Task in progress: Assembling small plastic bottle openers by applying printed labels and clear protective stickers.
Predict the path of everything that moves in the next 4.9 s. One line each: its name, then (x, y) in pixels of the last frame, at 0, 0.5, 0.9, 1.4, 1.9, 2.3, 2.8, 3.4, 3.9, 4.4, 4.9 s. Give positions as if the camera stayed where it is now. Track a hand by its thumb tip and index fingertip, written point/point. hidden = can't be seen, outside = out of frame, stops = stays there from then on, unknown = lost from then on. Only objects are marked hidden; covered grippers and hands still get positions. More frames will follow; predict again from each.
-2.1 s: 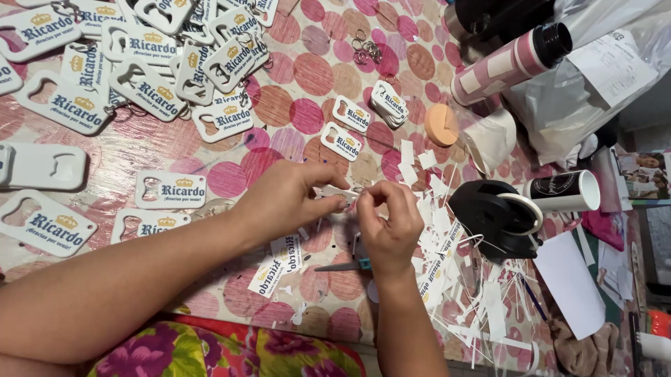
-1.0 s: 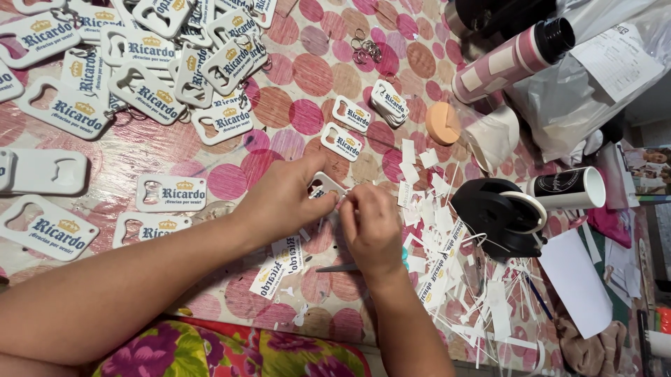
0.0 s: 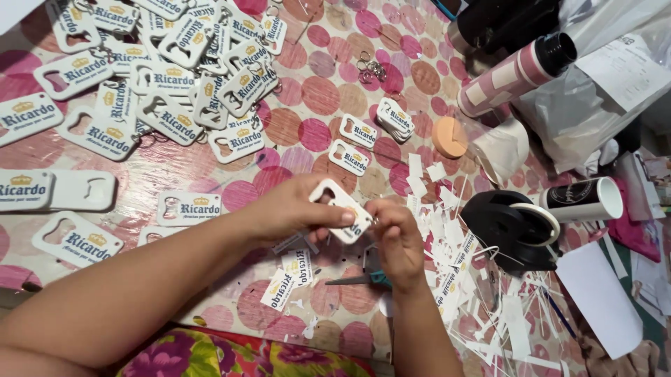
small white Ricardo bottle opener: (341, 210) (339, 216) (351, 212) (357, 154) (326, 70) (307, 19) stops
small white Ricardo bottle opener: (359, 131) (359, 131) (359, 131) (359, 131) (359, 131) (366, 136) (357, 136) (301, 154) (294, 151) (322, 201) (328, 197)
small metal key ring: (374, 220) (374, 226) (362, 170) (348, 100) (334, 28) (334, 28) hidden hidden hidden hidden hidden
small metal key ring: hidden hidden hidden hidden hidden hidden hidden hidden (379, 72) (343, 195) (345, 201)
left hand: (350, 222)/(347, 210) (349, 226)/(349, 212) (346, 226)/(347, 218) (360, 173)/(363, 155) (313, 9)/outside (368, 159)/(364, 123) (356, 156)/(355, 141) (315, 167)/(306, 152) (302, 156)/(297, 129) (333, 199)/(336, 194) (336, 203)/(336, 201)
right hand: (397, 227)/(376, 230) (398, 238)/(375, 243) (366, 218)/(368, 225) (395, 221)/(396, 190) (398, 217)/(418, 191) (426, 207)/(444, 189) (399, 93)/(400, 87) (372, 83)/(373, 80) (382, 76)/(384, 71) (344, 199)/(345, 189) (343, 210)/(358, 197)

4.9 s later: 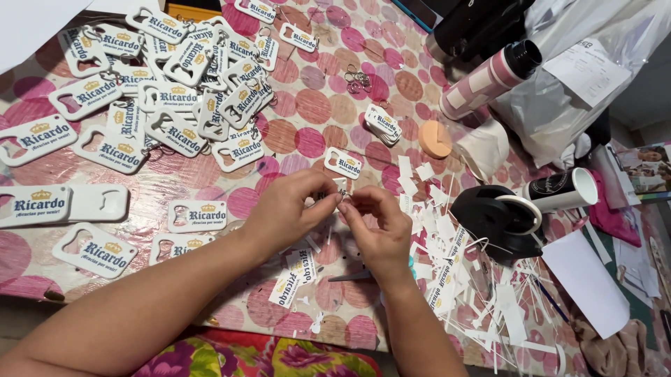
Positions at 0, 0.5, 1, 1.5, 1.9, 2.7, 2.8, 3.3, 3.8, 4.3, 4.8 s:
small metal key ring: (345, 196) (344, 197) (350, 198) (349, 200) (347, 201) (352, 199) (351, 200) (354, 196) (357, 192) (363, 199) (348, 196)
left hand: (337, 198)/(336, 196) (339, 199)/(342, 193) (343, 204)/(348, 201) (339, 206)/(346, 203) (341, 203)/(344, 204) (343, 210)/(345, 196) (341, 208)/(344, 196) (332, 210)/(336, 202) (340, 200)/(338, 181) (337, 214)/(340, 194) (333, 204)/(342, 191)
right hand: (343, 204)/(356, 192) (349, 199)/(347, 191) (356, 201)/(361, 198) (356, 201)/(356, 202) (352, 201)/(353, 204) (361, 199)/(360, 199) (359, 198)/(357, 200) (341, 204)/(341, 195) (370, 196)/(358, 193) (372, 196)/(365, 203) (357, 195)/(353, 193)

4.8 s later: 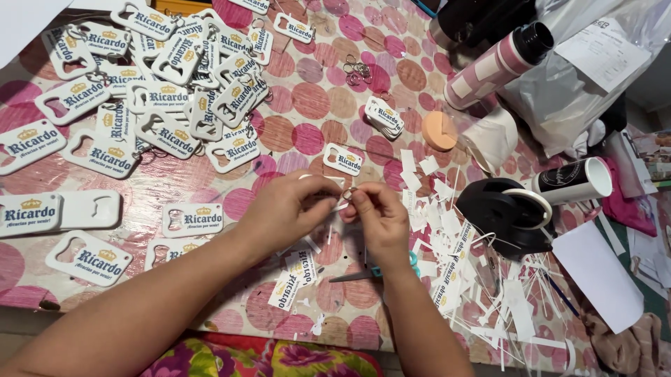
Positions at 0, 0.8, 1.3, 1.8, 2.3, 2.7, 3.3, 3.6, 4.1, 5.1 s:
small white Ricardo bottle opener: (325, 188) (329, 192) (332, 196) (330, 199) (327, 191) (335, 203) (347, 208) (331, 222) (329, 227) hidden
small metal key ring: (348, 195) (343, 198) (360, 197) (354, 200) (354, 189) (359, 201) (366, 221) (369, 231) (373, 238) hidden
left hand: (332, 204)/(341, 191) (330, 209)/(340, 198) (337, 205)/(342, 164) (337, 207)/(339, 182) (336, 201)/(334, 176) (327, 199)/(341, 194) (336, 221)/(347, 209) (343, 228)/(350, 202) (342, 232)/(348, 204) unknown
right hand: (358, 193)/(353, 191) (347, 201)/(350, 200) (372, 193)/(371, 194) (361, 199)/(360, 201) (351, 201)/(360, 181) (347, 202)/(349, 208) (356, 214)/(358, 216) (386, 236)/(371, 241) (383, 241)/(370, 246) (402, 212)/(419, 191)

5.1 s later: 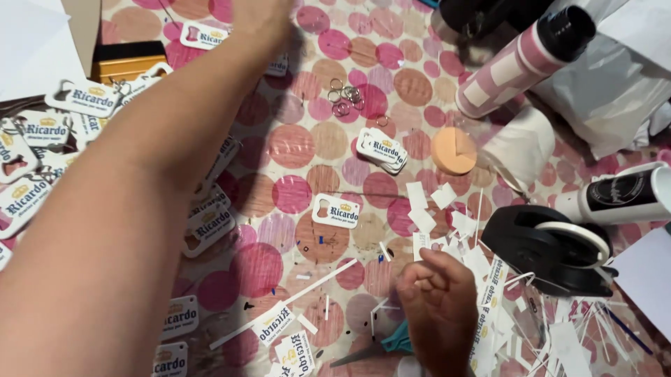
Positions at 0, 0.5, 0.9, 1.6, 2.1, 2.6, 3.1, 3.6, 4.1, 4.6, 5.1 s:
small white Ricardo bottle opener: (337, 210) (337, 210) (337, 210) (337, 210) (337, 210) (337, 210) (342, 216) (342, 250) (346, 301) (349, 299) (344, 307)
small metal key ring: hidden hidden (385, 272) (379, 311) (371, 314) (412, 265) (415, 261) (398, 268) (380, 276) (380, 283) (367, 282)
right hand: (405, 284)/(425, 256) (424, 264)/(438, 248) (386, 272)/(392, 263) (393, 295)/(396, 298) (374, 300)/(385, 297) (424, 266)/(425, 269) (427, 260)/(431, 266) (426, 256)/(425, 259) (392, 274)/(394, 277) (388, 277)/(389, 281) (373, 279)/(373, 276)

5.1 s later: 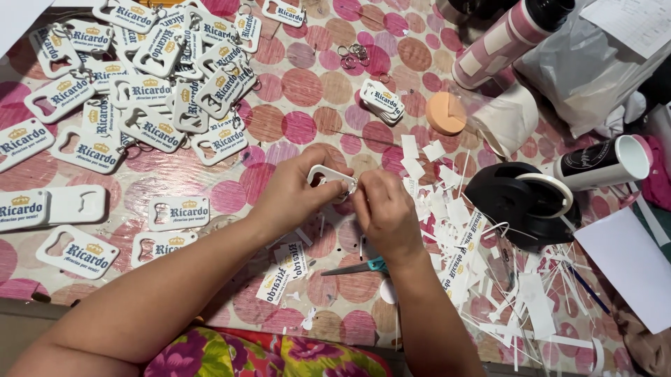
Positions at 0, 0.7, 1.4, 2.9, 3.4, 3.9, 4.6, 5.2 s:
small white Ricardo bottle opener: (332, 182) (335, 177) (340, 198) (305, 145) hidden hidden hidden hidden
white Ricardo bottle opener: (163, 246) (163, 246) (163, 246) (163, 246) (163, 246) (163, 246) (158, 260) (128, 274)
white Ricardo bottle opener: (179, 213) (179, 213) (179, 213) (179, 213) (179, 213) (179, 213) (179, 213) (159, 221)
small metal key ring: (353, 186) (364, 179) (371, 205) hidden hidden hidden hidden hidden
left hand: (348, 182)/(341, 177) (351, 183)/(340, 177) (348, 202)/(346, 194) (327, 165)/(322, 149) unknown
right hand: (359, 185)/(359, 180) (369, 188)/(369, 175) (390, 206)/(371, 210) (379, 213)/(377, 179) (393, 203)/(408, 179) (354, 210)/(363, 187) (208, 255)/(199, 231) (192, 235)/(174, 199)

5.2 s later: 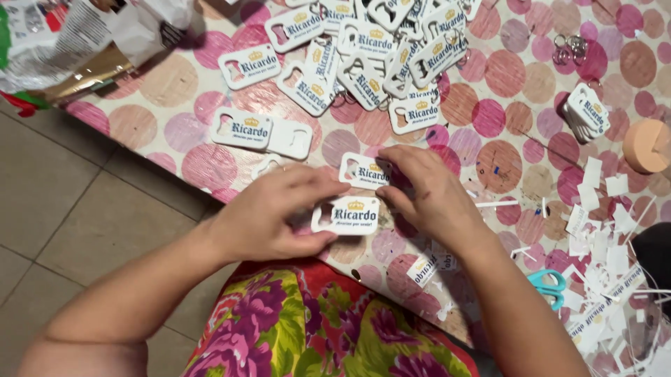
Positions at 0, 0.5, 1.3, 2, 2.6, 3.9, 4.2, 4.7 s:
white Ricardo bottle opener: (346, 215) (340, 238) stops
white Ricardo bottle opener: (366, 171) (367, 171) (351, 173) (295, 173) stops
white Ricardo bottle opener: (270, 167) (270, 167) (282, 183) (295, 189) (366, 187) (349, 128) (367, 134) (370, 143)
white Ricardo bottle opener: (242, 129) (242, 129) (242, 129) (242, 129) (243, 131) (287, 201) stops
white Ricardo bottle opener: hidden hidden hidden hidden hidden (210, 163) (219, 167) (265, 142)
left hand: (334, 235)/(346, 189) (323, 263)/(335, 215) (253, 190)/(258, 176) (243, 192)/(242, 184) (223, 159)/(233, 108) (198, 183)/(209, 147) (206, 185)/(220, 150) (267, 160)/(282, 124)
right hand: (381, 192)/(379, 152) (371, 194)/(373, 154) (374, 194)/(378, 167) (287, 210)/(303, 178) (366, 201)/(380, 164) (366, 137)/(357, 118) (391, 136)/(368, 123) (398, 145)/(373, 132)

